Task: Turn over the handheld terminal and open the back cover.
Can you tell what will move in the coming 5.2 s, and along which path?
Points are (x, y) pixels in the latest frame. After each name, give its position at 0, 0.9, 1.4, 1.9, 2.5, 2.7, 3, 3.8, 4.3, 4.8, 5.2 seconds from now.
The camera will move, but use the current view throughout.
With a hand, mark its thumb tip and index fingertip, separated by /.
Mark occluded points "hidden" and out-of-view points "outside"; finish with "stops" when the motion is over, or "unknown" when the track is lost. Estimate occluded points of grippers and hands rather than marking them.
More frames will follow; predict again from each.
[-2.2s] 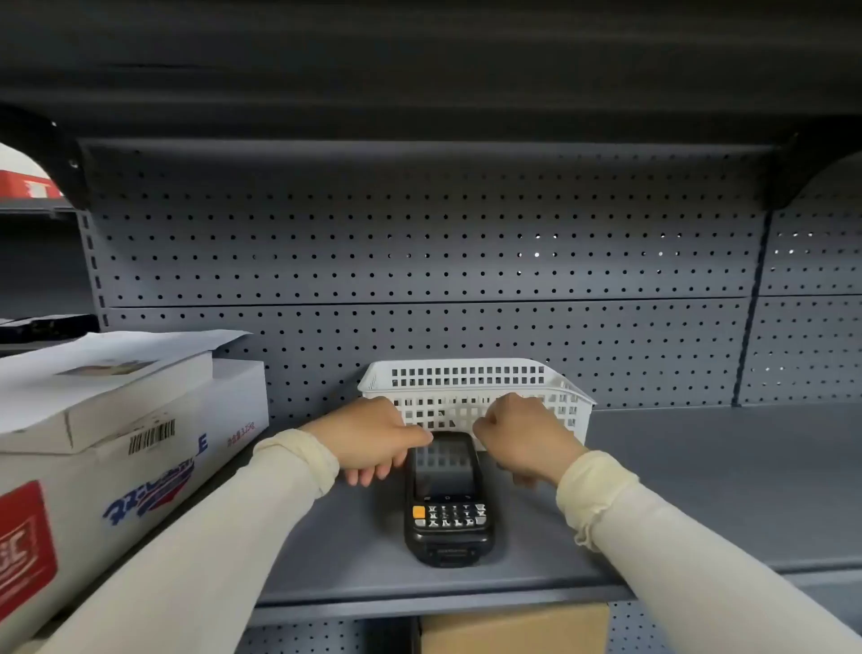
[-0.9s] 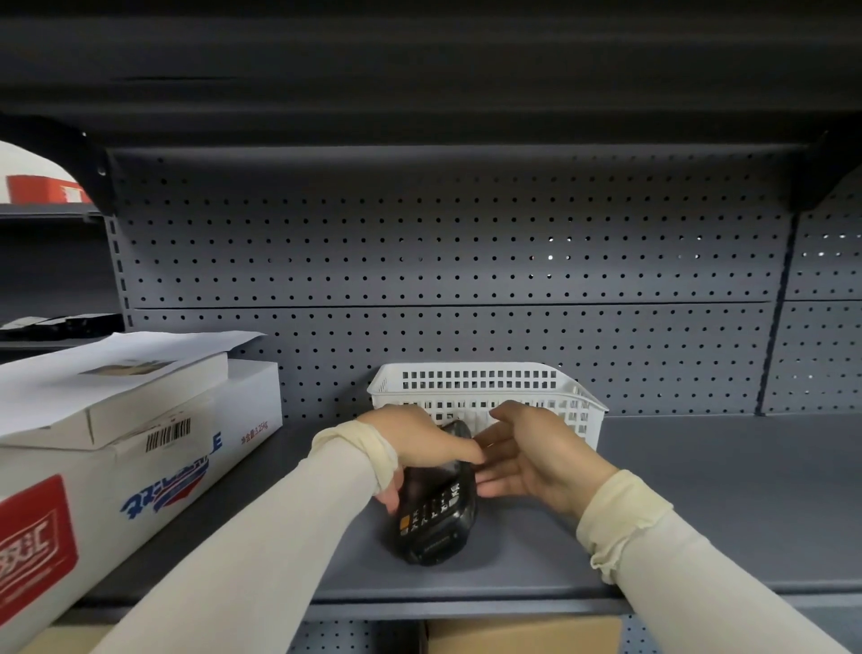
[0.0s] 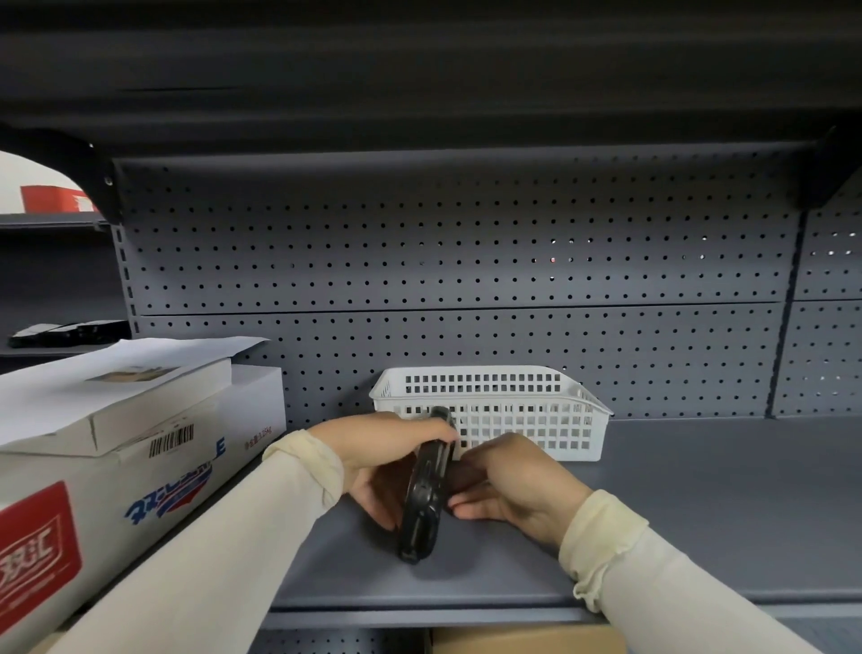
black handheld terminal: (427, 485) (453, 486) (459, 498) (466, 509) stops
black back cover: hidden (457, 483) (460, 494) (467, 502) stops
left hand: (461, 436)/(443, 465) (442, 424)/(461, 441) (429, 446)/(413, 458) (441, 454)/(415, 493) (437, 458)/(406, 481) (435, 457)/(405, 476) (438, 456)/(424, 463) (437, 451)/(435, 459) (433, 450)/(430, 462) (417, 453)/(442, 455) (405, 463)/(443, 456)
right hand: (472, 464)/(448, 476) (475, 453)/(471, 466) (476, 455)/(472, 467) (483, 461)/(486, 484) (480, 460)/(485, 475) (483, 459)/(491, 470) (481, 455)/(480, 460) (476, 451)/(476, 459) (475, 454)/(479, 461) (509, 463)/(469, 448) (513, 470)/(467, 458)

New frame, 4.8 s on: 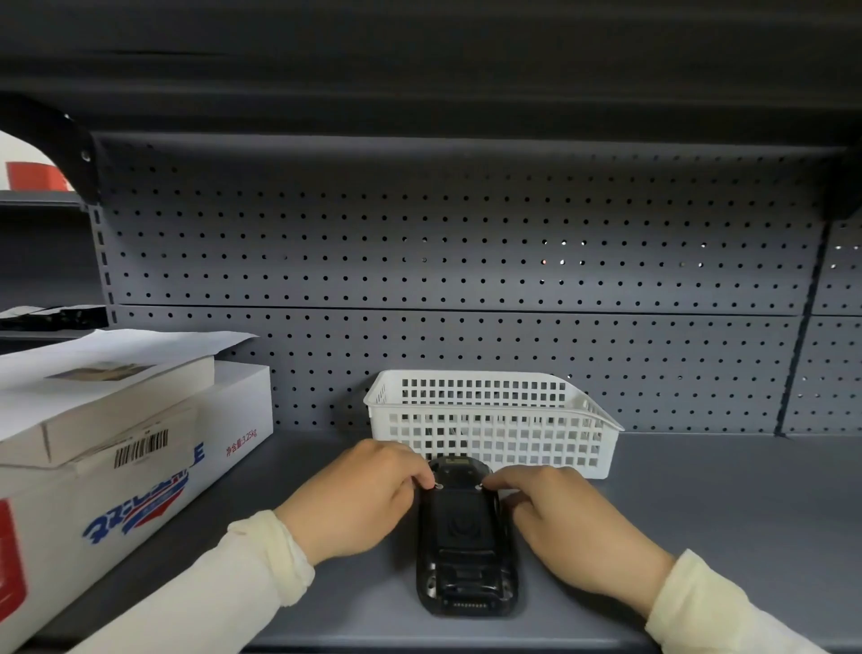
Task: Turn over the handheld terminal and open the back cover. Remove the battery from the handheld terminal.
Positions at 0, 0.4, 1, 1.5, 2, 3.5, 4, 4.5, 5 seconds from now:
black back cover: (463, 526) (463, 526) (463, 526) (463, 526) (464, 527) (444, 467) (353, 491) (338, 525) (344, 546)
left hand: (413, 466)/(440, 469) (400, 477)/(441, 470) (403, 490)/(453, 472) (434, 468)/(440, 452) (433, 477)/(446, 472) (420, 422)/(420, 406) (344, 455)/(345, 443) (339, 489)/(338, 480) (343, 498)/(341, 499)
right hand: (514, 482)/(470, 463) (518, 490)/(468, 474) (511, 493)/(468, 465) (505, 481)/(472, 457) (509, 486)/(472, 464) (467, 437)/(463, 417) (378, 455)/(377, 437) (389, 463)/(391, 477) (403, 452)/(389, 464)

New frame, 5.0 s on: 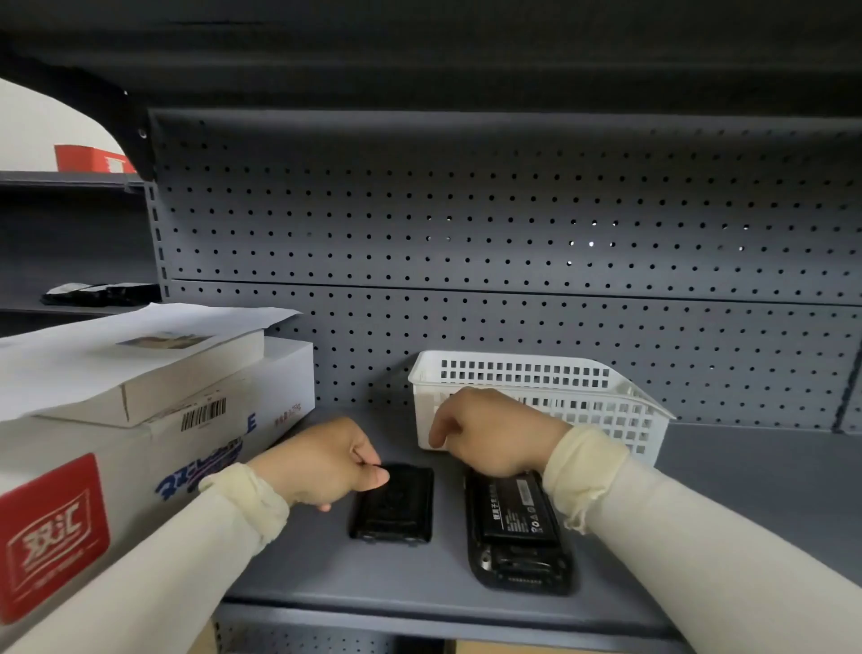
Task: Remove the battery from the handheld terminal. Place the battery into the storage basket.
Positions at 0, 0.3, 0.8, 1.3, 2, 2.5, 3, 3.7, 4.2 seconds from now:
black labelled battery: (515, 507) (515, 507) (515, 507) (514, 507) (515, 504) (514, 501) (516, 502) (525, 466) (561, 350)
left hand: (389, 472)/(385, 473) (395, 447)/(387, 445) (505, 512)/(501, 473) (501, 538)/(500, 467) (502, 532)/(495, 464) (500, 524)/(498, 461) (505, 532)/(504, 453) (524, 510)/(516, 450) (569, 379)/(550, 339)
right hand: (449, 430)/(434, 441) (534, 422)/(507, 425) (528, 487)/(513, 471) (536, 532)/(506, 463) (535, 528)/(511, 451) (530, 528)/(504, 462) (540, 536)/(510, 474) (560, 497)/(519, 435) (574, 371)/(554, 329)

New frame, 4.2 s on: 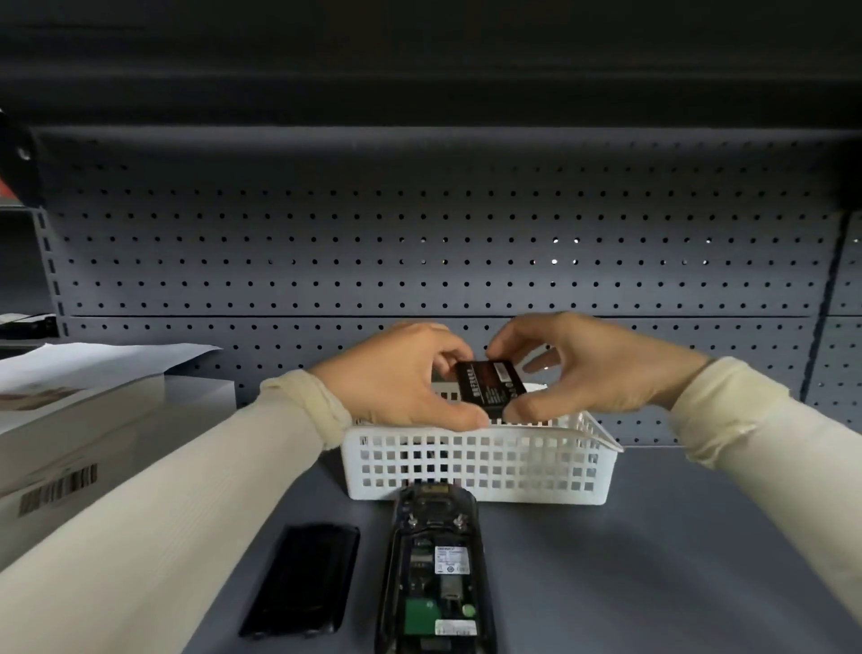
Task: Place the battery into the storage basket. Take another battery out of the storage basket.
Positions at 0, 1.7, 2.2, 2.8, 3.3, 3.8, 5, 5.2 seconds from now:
black labelled battery: hidden hidden hidden (435, 376) (422, 396) (434, 500) (436, 576) (435, 577)
left hand: (496, 422)/(483, 371) (412, 428)/(419, 438) (409, 422)/(408, 432) (433, 409)/(425, 380) (422, 436)/(419, 390) (423, 535)/(434, 465) (425, 602)/(437, 518) (427, 624)/(437, 523)
right hand: (501, 411)/(482, 362) (499, 424)/(496, 403) (484, 410)/(479, 397) (446, 382)/(442, 356) (442, 424)/(426, 381) (455, 536)/(439, 471) (456, 613)/(437, 534) (451, 613)/(435, 535)

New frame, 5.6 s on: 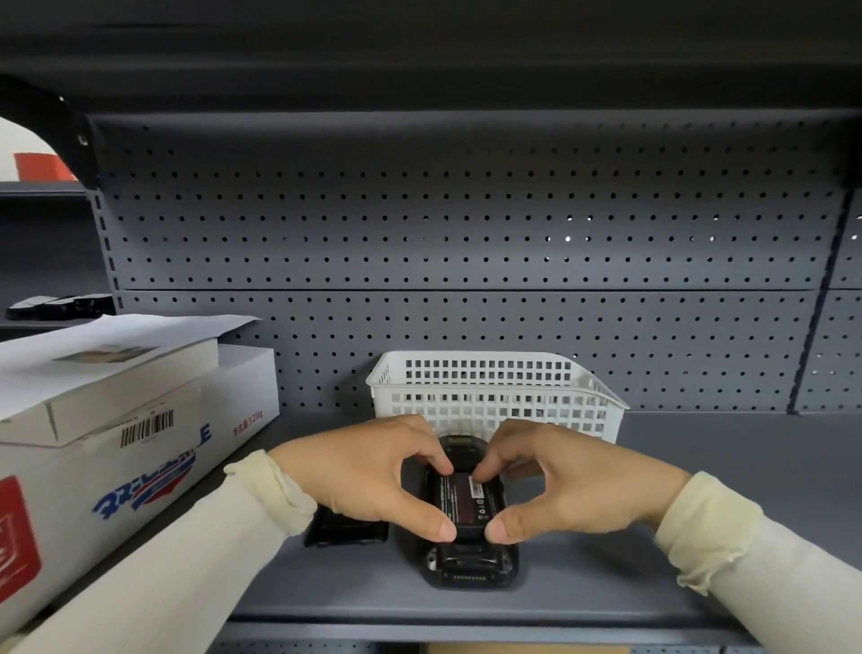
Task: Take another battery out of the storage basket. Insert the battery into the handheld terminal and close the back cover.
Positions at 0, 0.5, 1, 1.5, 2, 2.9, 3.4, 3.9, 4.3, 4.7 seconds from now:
black back cover: (347, 526) (347, 526) (347, 526) (347, 526) (353, 507) (444, 438) (465, 477) (465, 481) (464, 485) (465, 493)
left hand: (458, 528)/(464, 468) (452, 522)/(463, 476) (452, 524)/(464, 475) (373, 491)/(393, 447) (336, 551)/(368, 466) (438, 493)/(446, 391) (446, 451)/(452, 424) (451, 454)/(457, 426) (451, 461)/(460, 433) (452, 470)/(461, 444)
right hand: (477, 531)/(465, 479) (479, 531)/(465, 485) (479, 520)/(464, 483) (480, 519)/(464, 481) (477, 500)/(461, 475) (456, 408)/(449, 398) (473, 446)/(467, 431) (475, 450)/(472, 435) (475, 458)/(475, 445) (473, 456)/(468, 436)

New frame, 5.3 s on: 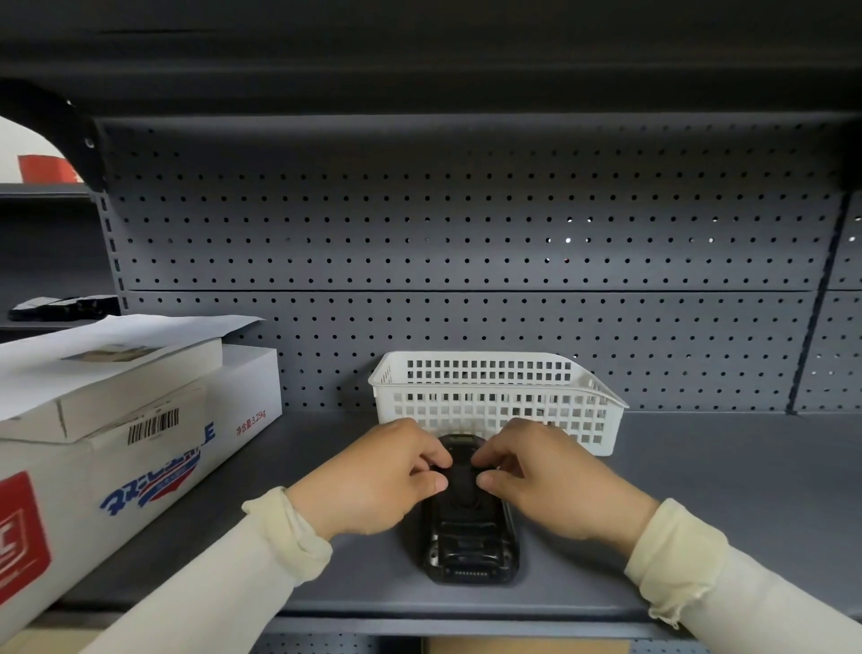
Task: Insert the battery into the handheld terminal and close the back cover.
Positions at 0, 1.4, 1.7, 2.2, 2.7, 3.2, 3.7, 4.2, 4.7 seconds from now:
black handheld terminal: (469, 510) (469, 510) (469, 510) (469, 510) (469, 510) (469, 510) (470, 510) (467, 515) (423, 489)
black back cover: (467, 499) (466, 501) (466, 501) (467, 502) (466, 501) (465, 501) (474, 510) (453, 500) (432, 490)
left hand: (449, 469)/(458, 450) (450, 487)/(451, 461) (450, 487)/(448, 463) (449, 484)/(448, 460) (450, 478)/(450, 450) (449, 483)/(447, 456) (514, 475)/(454, 471) (522, 509)/(473, 440) (465, 442)/(452, 450)
right hand: (470, 460)/(460, 439) (469, 483)/(475, 461) (469, 482)/(479, 461) (471, 479)/(482, 461) (472, 466)/(473, 445) (470, 471)/(477, 454) (493, 462)/(524, 487) (507, 466)/(485, 474) (475, 413)/(453, 426)

